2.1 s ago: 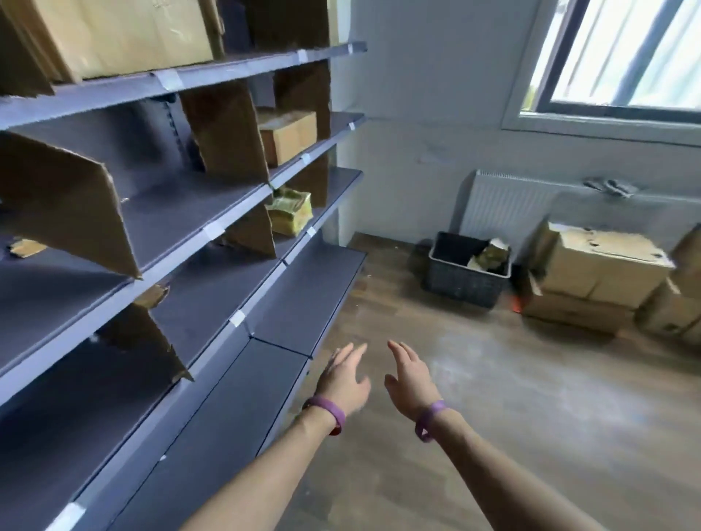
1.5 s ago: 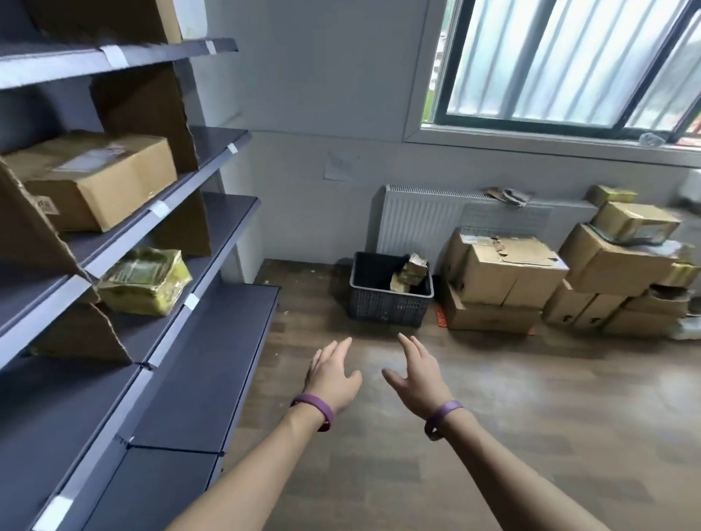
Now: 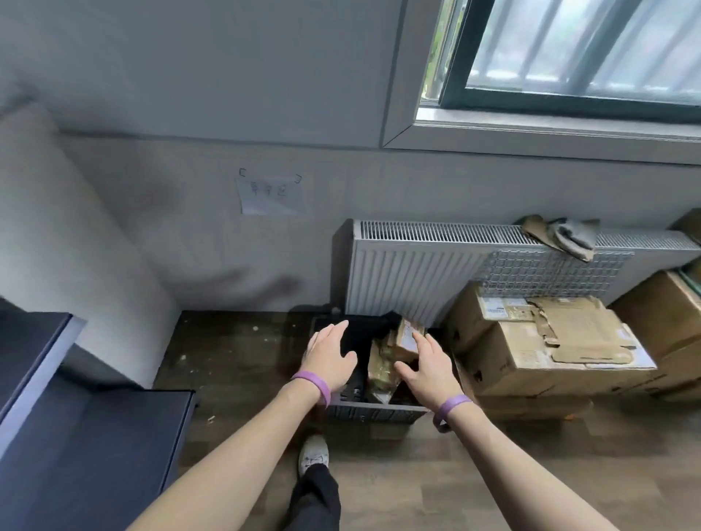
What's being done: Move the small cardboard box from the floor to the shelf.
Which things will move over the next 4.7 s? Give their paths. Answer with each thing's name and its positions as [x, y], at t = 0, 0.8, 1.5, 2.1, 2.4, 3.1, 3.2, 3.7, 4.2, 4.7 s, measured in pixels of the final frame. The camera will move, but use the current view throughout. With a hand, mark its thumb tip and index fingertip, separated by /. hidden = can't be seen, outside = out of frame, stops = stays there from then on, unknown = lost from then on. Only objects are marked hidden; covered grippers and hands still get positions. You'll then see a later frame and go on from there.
long narrow cardboard box with yellow tape: [382, 368] [382, 368] [381, 357] [368, 359] [370, 317] [385, 205] [388, 196] [385, 183] [336, 185] [221, 233]
left hand: [352, 349]/[345, 319] [369, 333]/[365, 321] [378, 374]/[372, 359] [364, 360]/[363, 351] [371, 313]/[368, 305] [388, 228]/[369, 201] [383, 226]/[372, 193] [371, 220]/[368, 180] [335, 212]/[320, 185] [206, 288]/[181, 273]
right hand: [396, 360]/[413, 330] [391, 345]/[398, 334] [379, 383]/[386, 368] [364, 382]/[372, 369] [365, 341]/[380, 316] [385, 252]/[399, 232] [385, 238]/[396, 228] [387, 209]/[391, 192] [345, 210]/[340, 194] [244, 253]/[229, 242]

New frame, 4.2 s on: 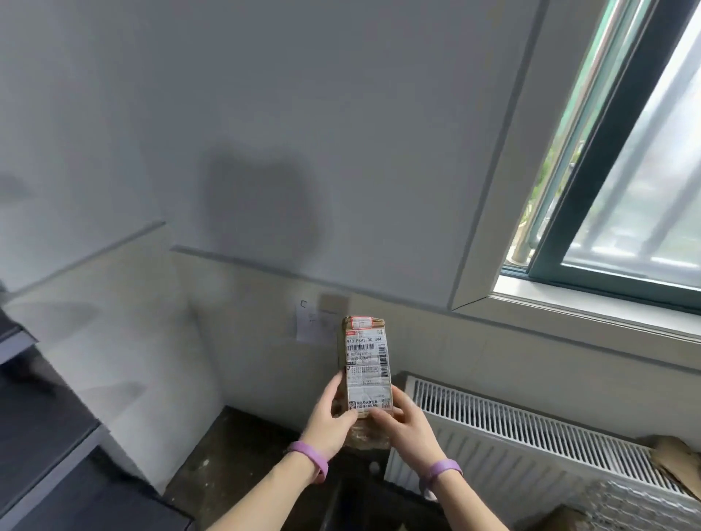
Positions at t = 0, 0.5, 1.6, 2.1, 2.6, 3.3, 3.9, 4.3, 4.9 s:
long narrow cardboard box with yellow tape: [367, 374] [225, 411] hidden hidden hidden hidden hidden hidden hidden
left hand: [359, 406]/[350, 369] [182, 477]/[168, 446] unknown
right hand: [371, 410]/[371, 385] [237, 442]/[226, 422] unknown

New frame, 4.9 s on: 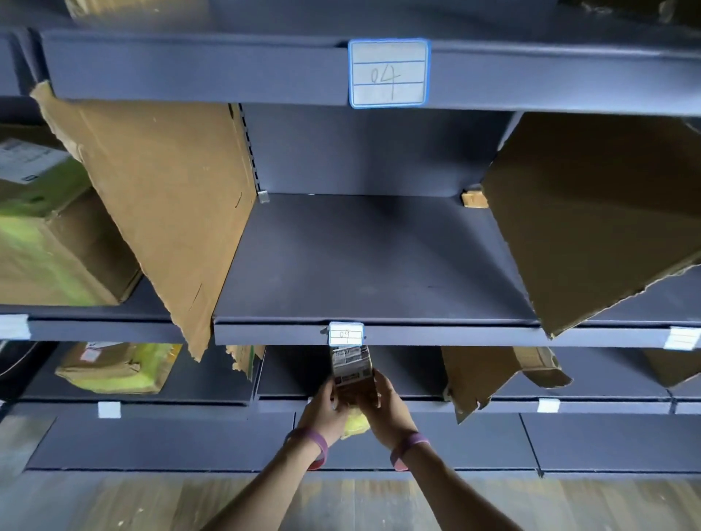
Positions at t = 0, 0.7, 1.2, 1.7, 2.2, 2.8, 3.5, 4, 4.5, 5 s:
long narrow cardboard box with yellow tape: [353, 383] [355, 384] [351, 373] [351, 369] [350, 358] [350, 358] hidden hidden hidden hidden
left hand: [351, 394]/[346, 370] [347, 428]/[346, 393] [342, 396]/[338, 354] [340, 397]/[343, 350] [394, 427]/[391, 385] outside outside outside outside outside
right hand: [352, 392]/[354, 371] [372, 426]/[365, 390] [367, 403]/[350, 358] [379, 396]/[358, 350] [416, 437]/[419, 391] outside unknown

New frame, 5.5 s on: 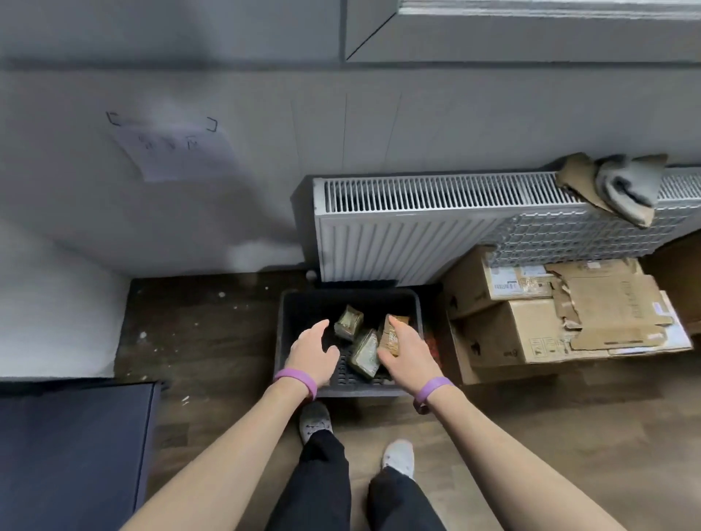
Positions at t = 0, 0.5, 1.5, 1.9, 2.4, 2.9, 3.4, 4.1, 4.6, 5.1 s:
small cardboard box with white label: [348, 323] [348, 323] [354, 306] [343, 257] [322, 224] [248, 208] outside hidden hidden hidden
left hand: [333, 344]/[326, 316] [342, 340]/[339, 324] [344, 321]/[346, 302] [316, 237]/[314, 228] [280, 185]/[292, 186] [189, 193]/[201, 188] outside unknown
right hand: [380, 348]/[389, 317] [361, 344]/[368, 329] [370, 316]/[365, 303] [364, 234]/[358, 219] [343, 189]/[343, 177] [260, 189]/[246, 147] outside unknown

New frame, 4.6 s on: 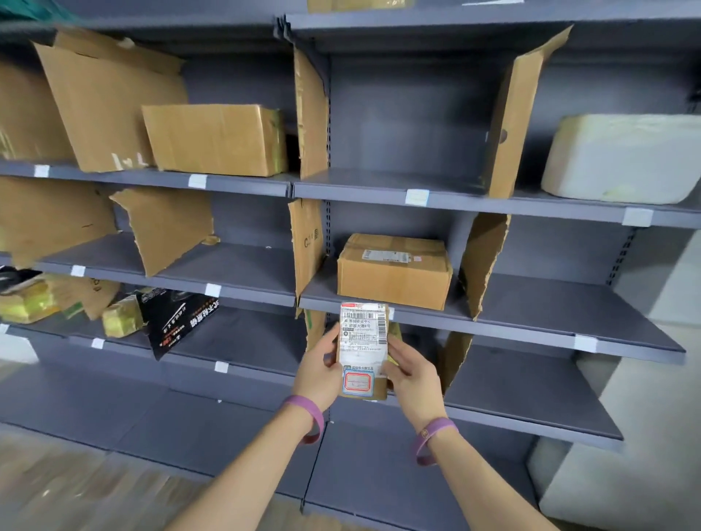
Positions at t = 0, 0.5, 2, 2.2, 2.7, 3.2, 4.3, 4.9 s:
small cardboard box with white label: [364, 350] [402, 297] [393, 147] [395, 155] [397, 160] [393, 156] hidden hidden
left hand: [354, 355]/[351, 318] [393, 298]/[391, 267] [382, 156]/[383, 133] [384, 140]/[386, 135] [390, 163]/[389, 149] [382, 163]/[372, 141] outside unknown
right hand: [387, 364]/[381, 334] [422, 310]/[423, 285] [406, 151]/[411, 135] [407, 149]/[411, 139] [405, 164]/[417, 137] [407, 165]/[430, 143] outside unknown

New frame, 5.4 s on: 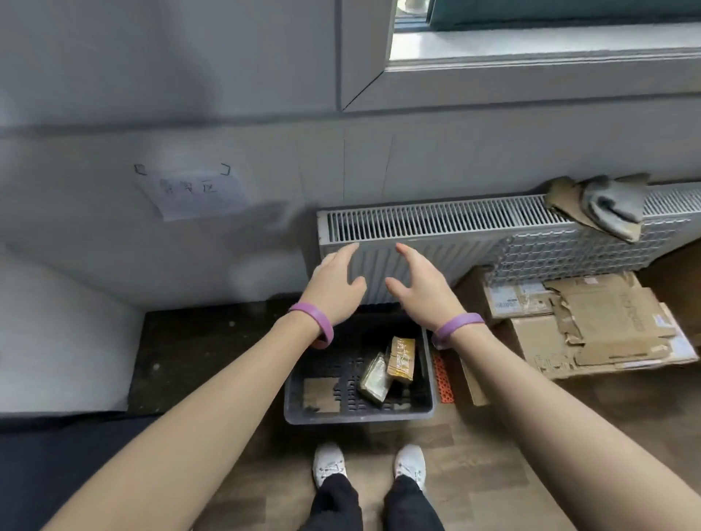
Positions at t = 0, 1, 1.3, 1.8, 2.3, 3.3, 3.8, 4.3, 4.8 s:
small cardboard box wrapped in glossy greenish tape: [376, 379] [377, 375] [375, 374] [355, 371] [337, 299] [176, 209] outside hidden hidden
left hand: [361, 274]/[357, 239] [368, 386]/[366, 373] [370, 387]/[369, 372] [352, 384]/[342, 375] [325, 327]/[314, 312] [167, 323]/[126, 280] outside unknown
right hand: [385, 277]/[396, 242] [378, 398]/[381, 380] [371, 397]/[380, 381] [358, 399]/[362, 383] [357, 332]/[357, 311] [261, 272]/[225, 177] outside unknown

